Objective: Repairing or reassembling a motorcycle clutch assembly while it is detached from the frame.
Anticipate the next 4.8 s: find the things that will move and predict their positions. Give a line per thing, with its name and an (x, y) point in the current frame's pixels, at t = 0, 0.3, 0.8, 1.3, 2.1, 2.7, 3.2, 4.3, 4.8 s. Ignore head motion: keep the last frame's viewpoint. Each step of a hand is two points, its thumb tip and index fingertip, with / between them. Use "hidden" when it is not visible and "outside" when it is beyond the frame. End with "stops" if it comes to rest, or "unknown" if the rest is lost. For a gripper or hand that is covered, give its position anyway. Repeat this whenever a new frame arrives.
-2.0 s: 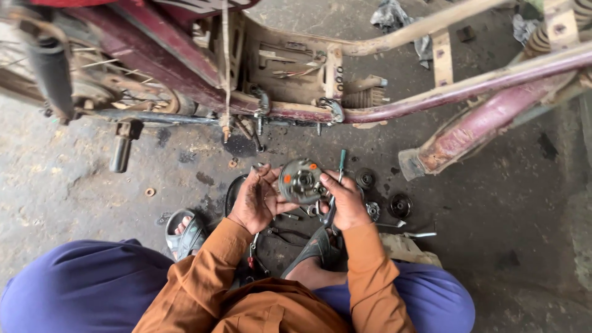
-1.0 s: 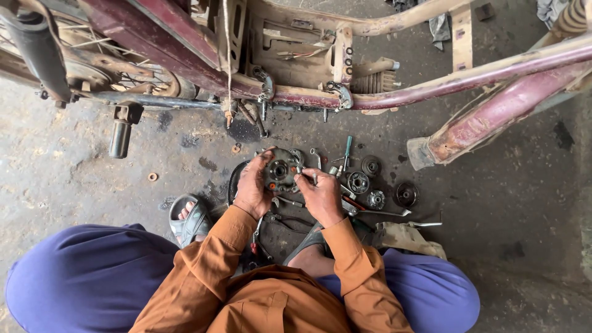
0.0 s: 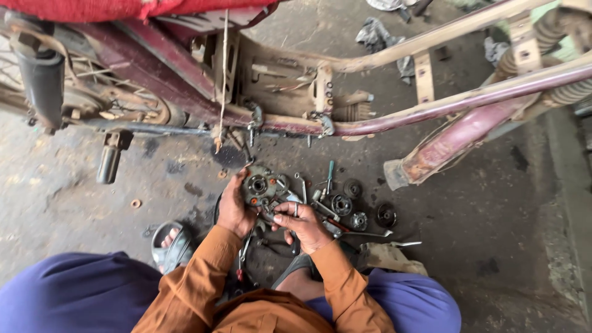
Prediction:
curved metal clutch shoe: (268, 213) (272, 210) (307, 159) (293, 116) (287, 114) (289, 125) (288, 122) (289, 116) (289, 116)
small dark-handled hand tool: (296, 243) (299, 240) hidden hidden hidden hidden hidden (342, 175) (354, 151)
right hand: (277, 217)/(276, 213) (283, 219)/(280, 212) (311, 169)/(314, 160) (303, 127)/(305, 118) (292, 134)/(292, 125) (297, 135)/(297, 123) (296, 131)/(297, 120) (344, 134)/(345, 129) (347, 111)/(351, 105)

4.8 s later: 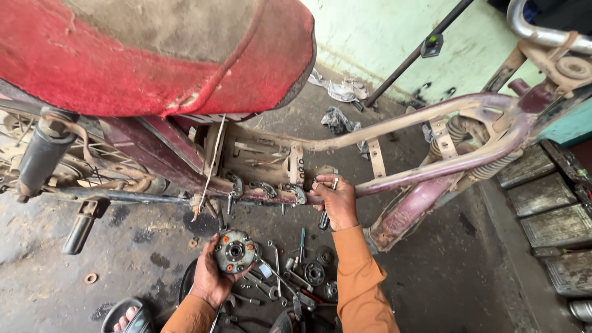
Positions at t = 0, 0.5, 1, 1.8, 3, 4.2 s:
small dark-handled hand tool: (324, 219) hidden hidden hidden (272, 289) hidden
orange rubber damper: (250, 247) (250, 247) (250, 247) (250, 247) (270, 249) (308, 196)
right hand: (315, 184)/(319, 179) (309, 155)/(311, 149) (303, 153)/(306, 148) (285, 244)/(286, 239) (279, 251)/(277, 248) (307, 199)/(310, 192)

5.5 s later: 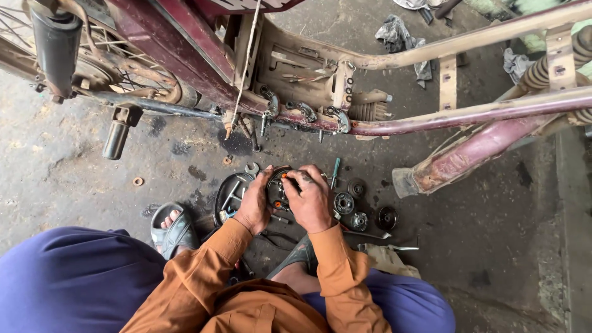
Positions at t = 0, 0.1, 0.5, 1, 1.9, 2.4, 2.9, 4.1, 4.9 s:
round metal clutch plate: (278, 188) (276, 188) (283, 185) (279, 179) (276, 176) (278, 174) (280, 176) (279, 174) (275, 162)
orange rubber damper: (285, 177) (283, 177) (373, 147) (365, 123) (367, 130) stops
orange rubber damper: (278, 204) (278, 204) (278, 204) (278, 204) (278, 204) (271, 193) (353, 137) (332, 120) (343, 126)
left hand: (268, 169)/(286, 169) (266, 169)/(284, 171) (263, 166)/(279, 166) (260, 162)/(274, 161) (249, 163)/(269, 158) (256, 164)/(274, 160) (256, 161)/(274, 156) (255, 161)/(275, 157) (253, 150)/(270, 147)
right hand: (285, 180)/(290, 174) (283, 180)/(288, 172) (366, 151)/(370, 145) (364, 130)/(367, 121) (334, 163)/(337, 156) (275, 195)/(279, 188) (350, 142)/(357, 136) (333, 124)/(338, 117) (340, 150)/(347, 146)

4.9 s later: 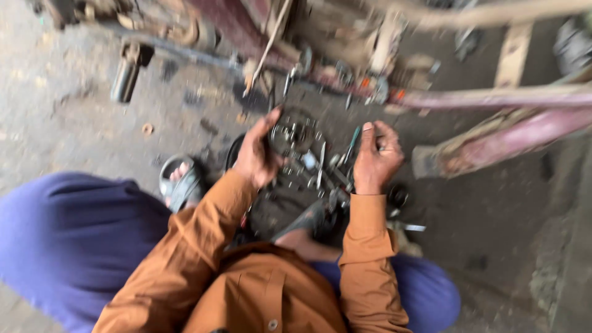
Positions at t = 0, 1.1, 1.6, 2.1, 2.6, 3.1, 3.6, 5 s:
round metal clutch plate: (291, 132) (315, 141) (310, 125) (306, 129) (322, 124) (308, 131) (308, 138) (302, 143)
left hand: (270, 116)/(287, 115) (308, 103)/(324, 108) (315, 87)/(321, 94) (291, 91)/(321, 102) (309, 82)/(341, 102) (282, 90)/(314, 100) (275, 104)/(302, 102) (298, 108)/(308, 119)
right hand: (361, 129)/(370, 125) outside/(565, 164) (548, 162)/(505, 124) outside/(539, 110) (408, 165)/(409, 165) (338, 166)/(340, 131) (324, 192)/(330, 163) (502, 194)/(487, 177)

